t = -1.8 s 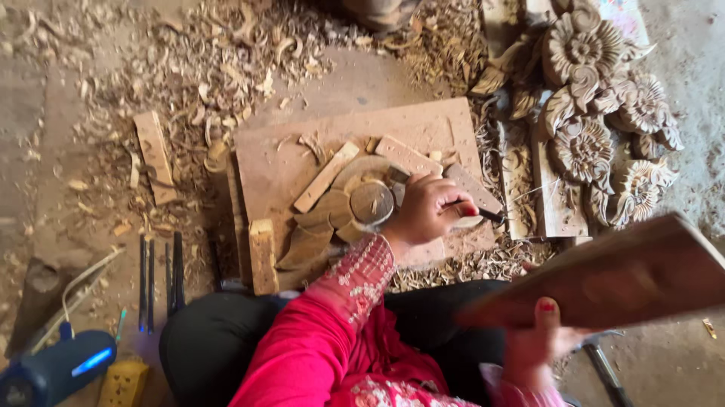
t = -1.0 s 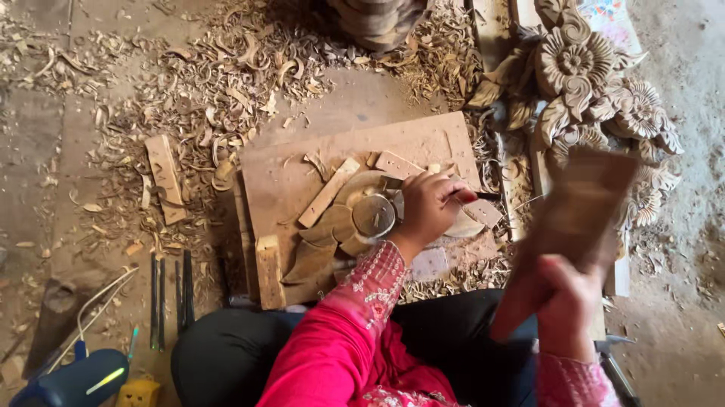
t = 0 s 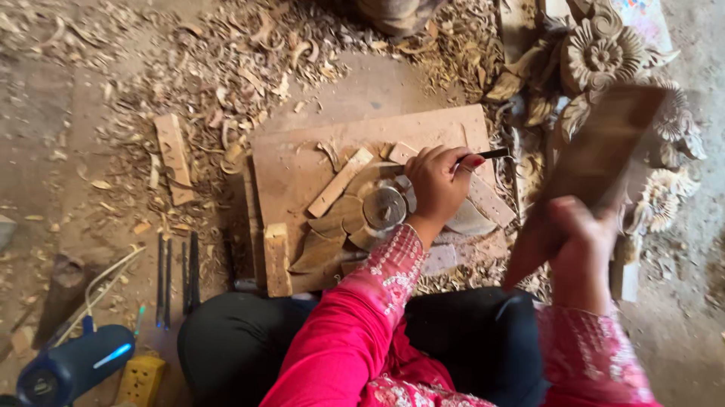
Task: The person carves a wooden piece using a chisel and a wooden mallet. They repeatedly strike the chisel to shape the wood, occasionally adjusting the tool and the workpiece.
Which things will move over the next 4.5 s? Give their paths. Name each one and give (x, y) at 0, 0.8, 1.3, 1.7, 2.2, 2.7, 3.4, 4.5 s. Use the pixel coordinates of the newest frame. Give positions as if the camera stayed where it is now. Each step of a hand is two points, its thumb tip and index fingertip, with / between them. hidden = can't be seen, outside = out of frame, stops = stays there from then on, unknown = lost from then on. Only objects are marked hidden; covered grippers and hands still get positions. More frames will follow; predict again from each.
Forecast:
wooden mallet: (583, 175) (482, 234) (460, 233) (461, 234) (460, 232) (461, 230) (450, 186) (255, 273)
metal chisel: (447, 163) (360, 208) (324, 227) (397, 262) (323, 196) (321, 223) (334, 226) hidden
left hand: (480, 158)/(468, 159) (380, 209)/(376, 204) (338, 218)/(329, 217) (399, 235)/(402, 240) (338, 189)/(332, 189) (333, 215)/(325, 215) (344, 213)/(341, 215) (357, 202)/(346, 196)
right hand: (567, 200)/(622, 144) (471, 277)/(528, 208) (458, 280)/(499, 216) (456, 282)/(499, 218) (456, 280)/(498, 216) (456, 278)/(498, 214) (456, 252)/(511, 173) (315, 279)/(250, 313)

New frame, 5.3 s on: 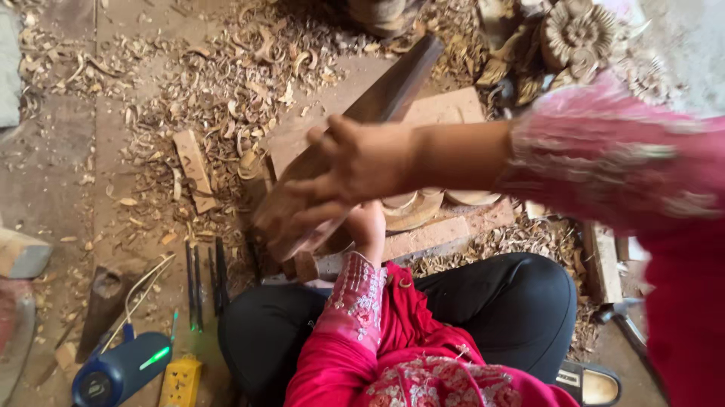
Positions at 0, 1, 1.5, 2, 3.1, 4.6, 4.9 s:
wooden mallet: (334, 158) (334, 164) (338, 145) (305, 166) (306, 162) (506, 185) (505, 227)
metal chisel: hidden hidden hidden hidden (356, 188) (361, 148) (359, 166)
left hand: (368, 183)/(353, 173) (363, 183)/(343, 169) (373, 177)/(360, 170) (370, 171)/(346, 153) (366, 181)/(363, 185) (370, 150)/(367, 139) (377, 153)/(373, 152)
right hand: (350, 192)/(284, 226) (373, 174)/(322, 145) (339, 171)/(289, 183) (348, 179)/(304, 147) (329, 181)/(262, 173) (497, 224)/(533, 157) (502, 271)/(542, 215)

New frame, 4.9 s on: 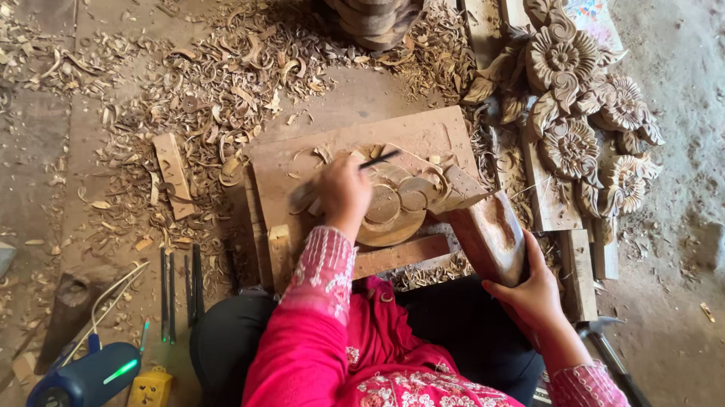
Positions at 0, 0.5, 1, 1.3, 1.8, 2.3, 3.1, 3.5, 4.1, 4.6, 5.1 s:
wooden mallet: (489, 240) (537, 247) (585, 195) (574, 206) (519, 186) (549, 213) (515, 245) (570, 246) (542, 240) (534, 215) (526, 188)
metal chisel: (346, 175) (437, 179) (438, 178) (437, 174) (426, 166) (448, 190) (438, 198) (439, 199) (438, 200) (433, 187) (422, 175)
left hand: (364, 162)/(360, 161) (467, 191)/(471, 176) (478, 179)/(465, 176) (481, 181)/(471, 175) (466, 156)/(457, 161) (489, 203)/(480, 200) (476, 231)/(466, 224) (473, 225)/(462, 220) (474, 216)/(461, 210) (472, 195)/(457, 192) (462, 175)/(451, 177)
right hand: (486, 284)/(526, 228) (514, 267)/(565, 222) (556, 238)/(631, 188) (547, 243)/(620, 198) (500, 222)/(562, 153) (532, 239)/(585, 188) (489, 299)/(566, 249) (514, 285)/(588, 243) (498, 277)/(571, 229) (502, 251)/(555, 196) (499, 227)/(553, 166)

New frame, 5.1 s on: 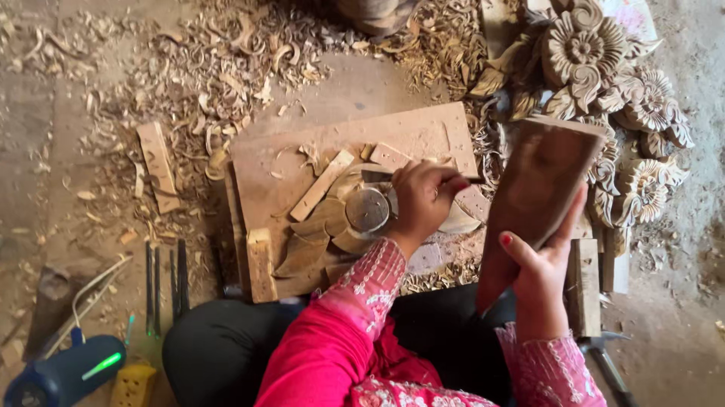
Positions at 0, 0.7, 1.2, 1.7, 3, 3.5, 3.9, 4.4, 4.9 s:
wooden mallet: (536, 203) (535, 231) (536, 240) (566, 224) (554, 212) (565, 196) (520, 202) (568, 208) (540, 207)
metal chisel: (425, 179) (323, 181) (429, 198) (426, 177) (432, 178) (431, 171) (418, 177) (433, 177) (420, 178)
left hand: (467, 183)/(456, 183) (361, 173)/(358, 172) (469, 215)/(467, 201) (478, 175)/(468, 177) (483, 178)/(465, 182) (480, 169)/(464, 176) (475, 166)/(462, 169) (484, 175)/(467, 180) (474, 171)/(458, 176)
right hand: (502, 244)/(568, 181) (515, 257)/(573, 204) (517, 262)/(576, 216) (535, 255)/(610, 200) (518, 257)/(598, 189) (515, 243)/(586, 175) (509, 230)/(565, 164) (527, 249)/(607, 184) (510, 240)/(567, 173)

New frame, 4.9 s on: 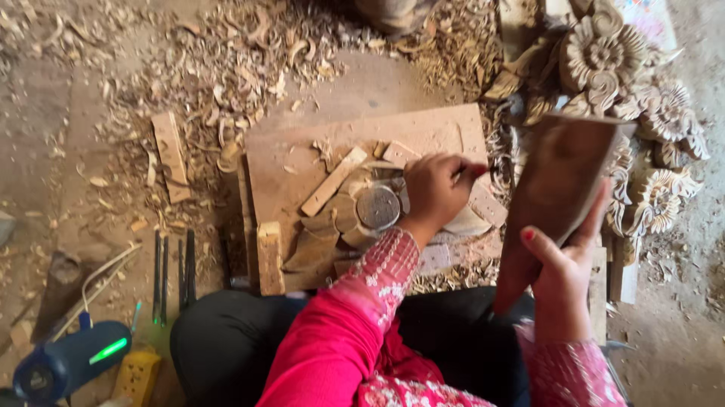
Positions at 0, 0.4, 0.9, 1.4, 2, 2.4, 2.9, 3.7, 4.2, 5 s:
wooden mallet: (555, 203) (563, 202) (556, 195) (542, 236) (498, 263) (487, 242) (488, 244) (578, 150) (524, 119) (640, 119)
metal chisel: (433, 172) (444, 175) (440, 167) (318, 186) (282, 180) (244, 206) (363, 178) (432, 161) (442, 170) (448, 175)
left hand: (489, 166)/(471, 171) (500, 182)/(481, 182) (491, 161)/(475, 170) (382, 183)/(353, 164) (330, 155)/(316, 149) (293, 177)/(279, 169) (382, 188)/(378, 186) (430, 179)/(427, 172) (441, 187)/(440, 178) (443, 198)/(438, 187)
right hand: (523, 236)/(584, 170) (535, 240)/(610, 181) (524, 230)/(590, 162) (527, 263)/(580, 210) (483, 286)/(536, 229) (475, 289)/(536, 230) (473, 289)/(534, 231) (535, 205)/(635, 151) (534, 180)/(568, 96) (597, 150)/(724, 99)

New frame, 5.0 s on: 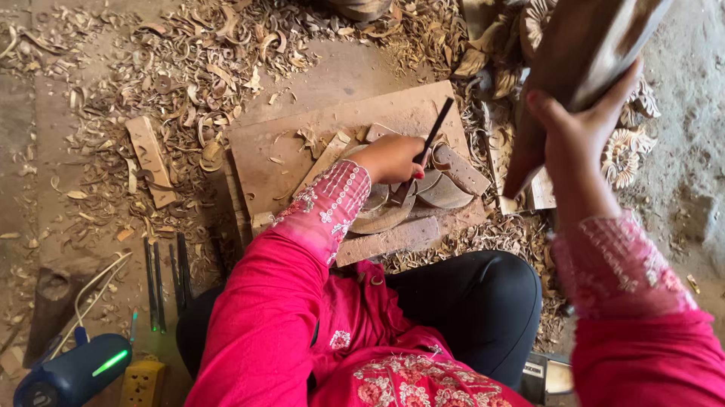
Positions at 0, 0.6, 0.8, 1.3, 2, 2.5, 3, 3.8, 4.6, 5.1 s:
wooden mallet: (583, 68) (580, 96) (521, 111) (571, 134) (510, 173) (557, 235) (542, 231) (484, 180) (340, 89) (240, 27)
metal chisel: (424, 151) (428, 155) (429, 158) (440, 164) (428, 185) (433, 178) (362, 186) (331, 158) (330, 168) (317, 167)
left hand: (423, 174)/(417, 165) (418, 182)/(415, 171) (419, 180)/(416, 166) (420, 189)/(420, 175) (408, 194)/(412, 185) (431, 187)/(446, 177) (376, 193)/(372, 191) (344, 173)/(335, 171) stops
right hand: (551, 101)/(650, 39) (549, 125)/(641, 86) (514, 157)/(543, 106) (539, 176)/(603, 125) (504, 225)/(544, 166) (526, 259)/(596, 225) (517, 262)/(577, 221) (470, 234)/(528, 165) (340, 91)/(290, 67) (301, 76)/outside

